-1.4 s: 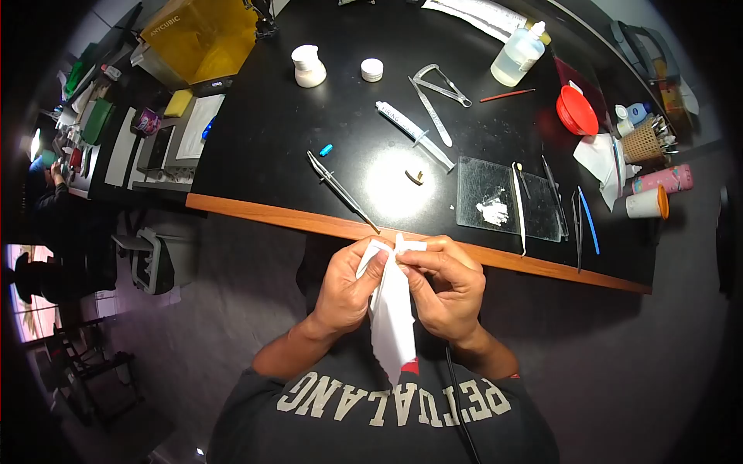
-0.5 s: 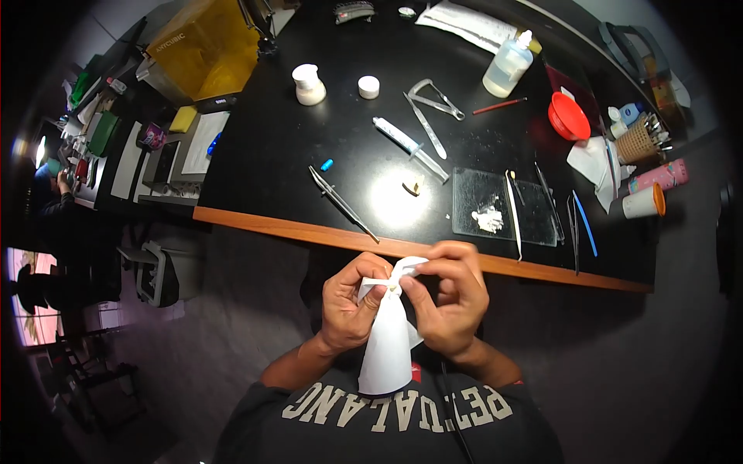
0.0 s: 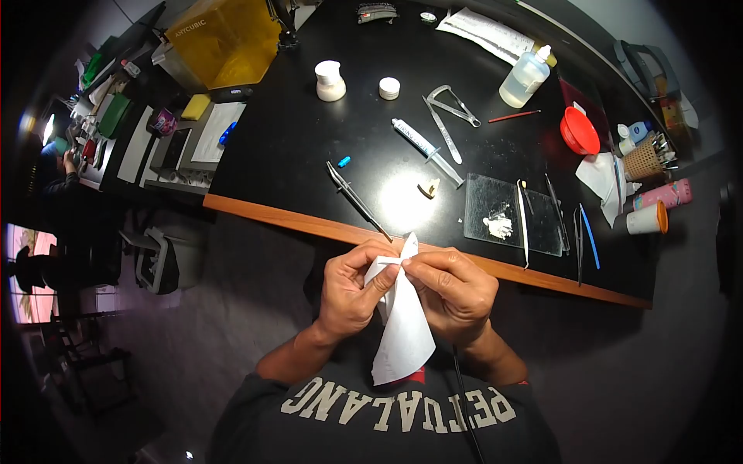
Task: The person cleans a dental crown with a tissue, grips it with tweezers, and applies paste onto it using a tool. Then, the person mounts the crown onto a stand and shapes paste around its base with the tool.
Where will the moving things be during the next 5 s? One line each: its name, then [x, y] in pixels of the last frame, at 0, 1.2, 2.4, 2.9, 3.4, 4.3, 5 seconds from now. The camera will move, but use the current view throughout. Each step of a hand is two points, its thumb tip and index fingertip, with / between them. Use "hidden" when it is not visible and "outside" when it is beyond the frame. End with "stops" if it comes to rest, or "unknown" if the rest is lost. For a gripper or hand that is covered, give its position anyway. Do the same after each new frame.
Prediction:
white paper tissue: [402, 320] [402, 328] [395, 306] [333, 308] [375, 290] [365, 300] [360, 294]
small white dental crown: hidden hidden hidden hidden hidden [393, 265] [361, 251]
left hand: [399, 270]/[402, 265] [407, 300]/[397, 283] [391, 282]/[399, 270] [331, 265]/[342, 281] [377, 271]/[371, 264] [390, 276]/[388, 253] [351, 261]/[356, 250]
right hand: [406, 276]/[408, 263] [407, 296]/[405, 290] [393, 292]/[396, 286] [385, 286]/[382, 282] [380, 280]/[381, 273] [403, 262]/[390, 262] [360, 288]/[369, 250]

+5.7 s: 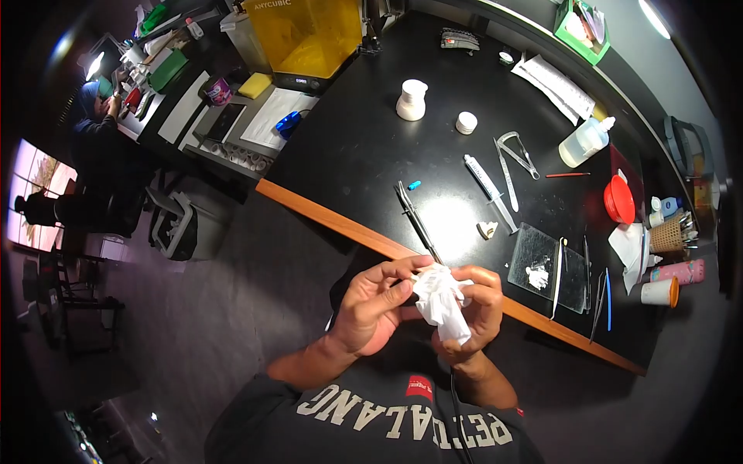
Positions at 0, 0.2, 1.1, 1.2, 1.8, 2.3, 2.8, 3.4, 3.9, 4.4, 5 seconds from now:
white paper tissue: [441, 299] [413, 308] [423, 305] [428, 303] [428, 304] [409, 312] [425, 304] [413, 307] [420, 308] [417, 297] [437, 306]
small white dental crown: [413, 278] [413, 279] [411, 282] [411, 282] [400, 282] [402, 289] [405, 297] hidden hidden hidden hidden
left hand: [404, 283]/[411, 281] [414, 303]/[418, 290] [413, 296]/[413, 289] [406, 291]/[407, 284] [392, 290]/[396, 285] [396, 302]/[398, 299] [399, 302]/[402, 300] [403, 308]/[406, 302] [405, 303]/[410, 296] [397, 295]/[404, 291] [407, 308]/[412, 295]
right hand: [440, 293]/[456, 289] [412, 298]/[429, 289] [425, 291]/[436, 286] [432, 290]/[442, 285] [434, 300]/[427, 294] [405, 307]/[413, 300] [429, 301]/[431, 290] [415, 309]/[416, 298] [417, 311]/[419, 305] [406, 312]/[405, 297] [415, 304]/[420, 299]

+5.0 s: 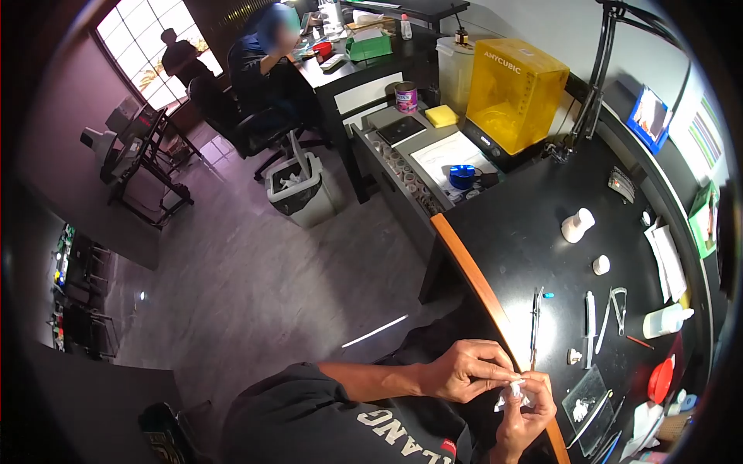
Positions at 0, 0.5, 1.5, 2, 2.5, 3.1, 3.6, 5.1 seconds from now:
white paper tissue: [514, 394] [509, 384] [493, 387] [569, 296] [583, 262] stops
metal locking tweezers: [535, 326] [535, 326] [535, 326] [535, 326] [534, 319] [507, 376] [494, 375] [499, 373]
left hand: [506, 386]/[519, 378] [502, 368]/[512, 362] [506, 359]/[510, 364] [489, 341]/[497, 334] [483, 340]/[492, 327] [488, 349]/[490, 335] [494, 357]/[497, 344] [490, 357]/[496, 346]
right hand: [510, 385]/[512, 383] [512, 376]/[515, 370] [507, 378]/[515, 377] [572, 314]/[590, 293] [536, 329]/[541, 329] [502, 377]/[501, 369] [492, 376]/[492, 370] [497, 371]/[506, 362]

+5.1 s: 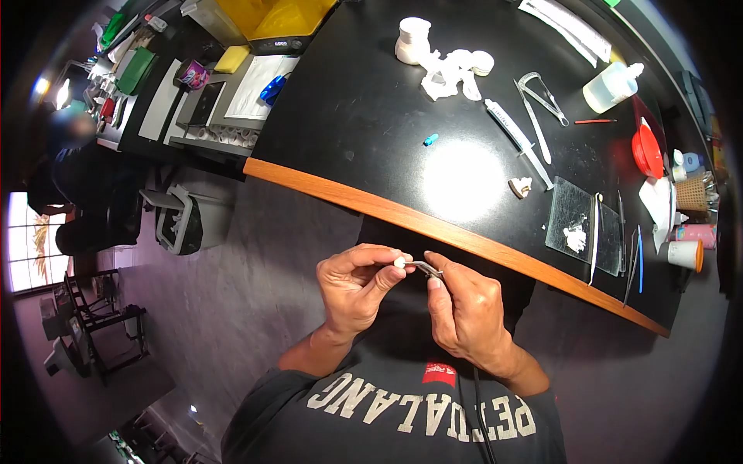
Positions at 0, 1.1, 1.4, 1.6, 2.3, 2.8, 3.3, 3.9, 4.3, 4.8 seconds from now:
small white dental crown: [399, 262] [479, 261] [512, 248] [494, 203] [449, 192] [569, 279] [555, 286] [531, 213] stops
metal locking tweezers: [433, 273] [506, 279] [533, 272] [516, 235] [452, 238] [568, 299] [550, 294] [516, 237] stops
translucent plastic dropper bottle: [609, 89] [609, 89] [609, 89] [609, 89] [642, 92] [564, 334] [552, 324] [616, 283] [608, 270] [609, 269]
white bottle cap: [635, 71] [635, 71] [635, 71] [635, 71] [662, 63] [580, 313] [565, 305] [540, 252] stops
left hand: [401, 270]/[397, 254] [479, 271]/[477, 246] [527, 266]/[534, 262] [503, 223]/[512, 242] [476, 247]/[470, 237] [574, 321]/[587, 298] [553, 316]/[566, 293] [540, 261]/[529, 252] stops
right hand: [423, 278]/[430, 258] [493, 282]/[531, 229] [515, 284]/[552, 226] [592, 268]/[611, 225] [631, 83]/[647, 74] [551, 364]/[568, 309] [538, 346]/[563, 298] [613, 301]/[627, 255] [614, 289]/[616, 244] [614, 282]/[616, 244]

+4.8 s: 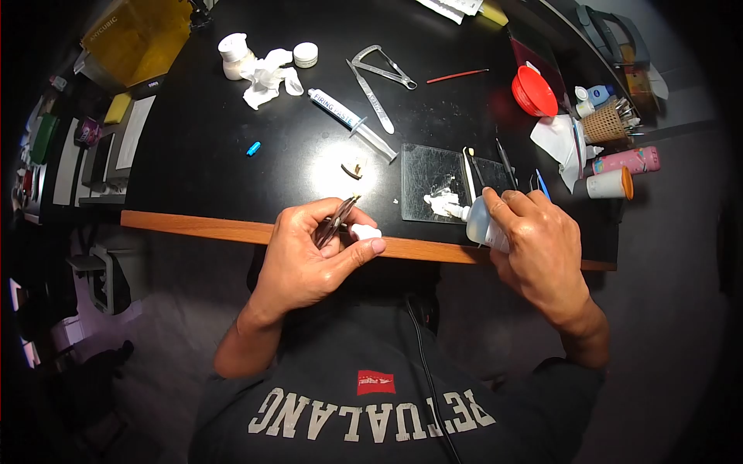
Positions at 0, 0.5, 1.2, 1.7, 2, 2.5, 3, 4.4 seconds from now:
small white dental crown: [359, 194] [340, 190] [337, 224] [334, 250] [329, 243] [329, 270] [316, 253] hidden
metal locking tweezers: [334, 223] [330, 228] [324, 270] [333, 278] [328, 272] [328, 295] [310, 287] [204, 236]
translucent plastic dropper bottle: [491, 225] [467, 272] [402, 292] [397, 306] [392, 306] [395, 321] [377, 318] [452, 21]
white bottle cap: [367, 232] [369, 238] [373, 267] [382, 278] [377, 276] [387, 284] [373, 271] outside
left hand: [380, 244]/[366, 237] [382, 252]/[376, 225] [377, 297]/[374, 254] [381, 304]/[387, 263] [381, 306]/[389, 249] [373, 320]/[395, 274] [364, 327]/[376, 267] [197, 251]/[217, 221]
right hand: [505, 238]/[492, 195] [454, 300]/[476, 233] [390, 319]/[411, 260] [378, 335]/[401, 274] [371, 333]/[392, 270] [370, 347]/[384, 289] [351, 342]/[361, 278] [457, 45]/[463, 38]

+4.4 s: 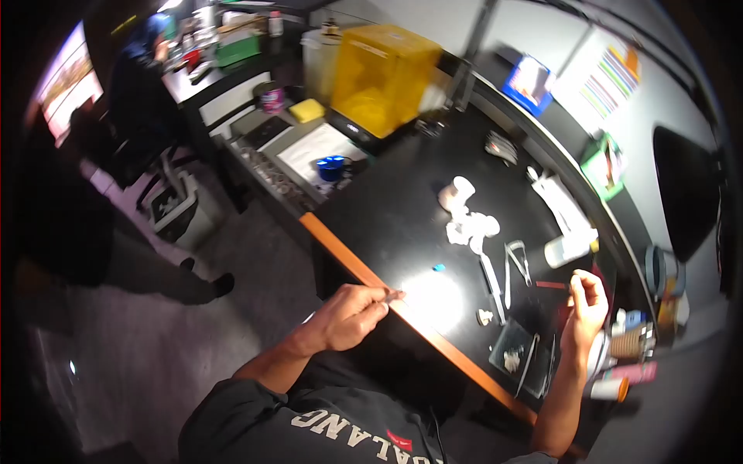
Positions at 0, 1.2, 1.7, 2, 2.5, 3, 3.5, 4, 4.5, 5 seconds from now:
metal locking tweezers: [389, 297] [465, 336] [475, 340] [470, 338] [482, 359] stops
slim white spatula tool: hidden [530, 357] [526, 363] [530, 363] [532, 387] [516, 395] stops
left hand: [381, 302]/[400, 294] [460, 339]/[472, 338] [471, 344]/[477, 345] [467, 342]/[473, 346] [483, 360]/[483, 361] stops
right hand: [573, 282]/[576, 276] [526, 369]/[533, 369] [527, 372]/[531, 373] [533, 373]/[535, 375] [532, 393]/[533, 385] [514, 394]/[519, 392] [508, 394]/[514, 390] stops

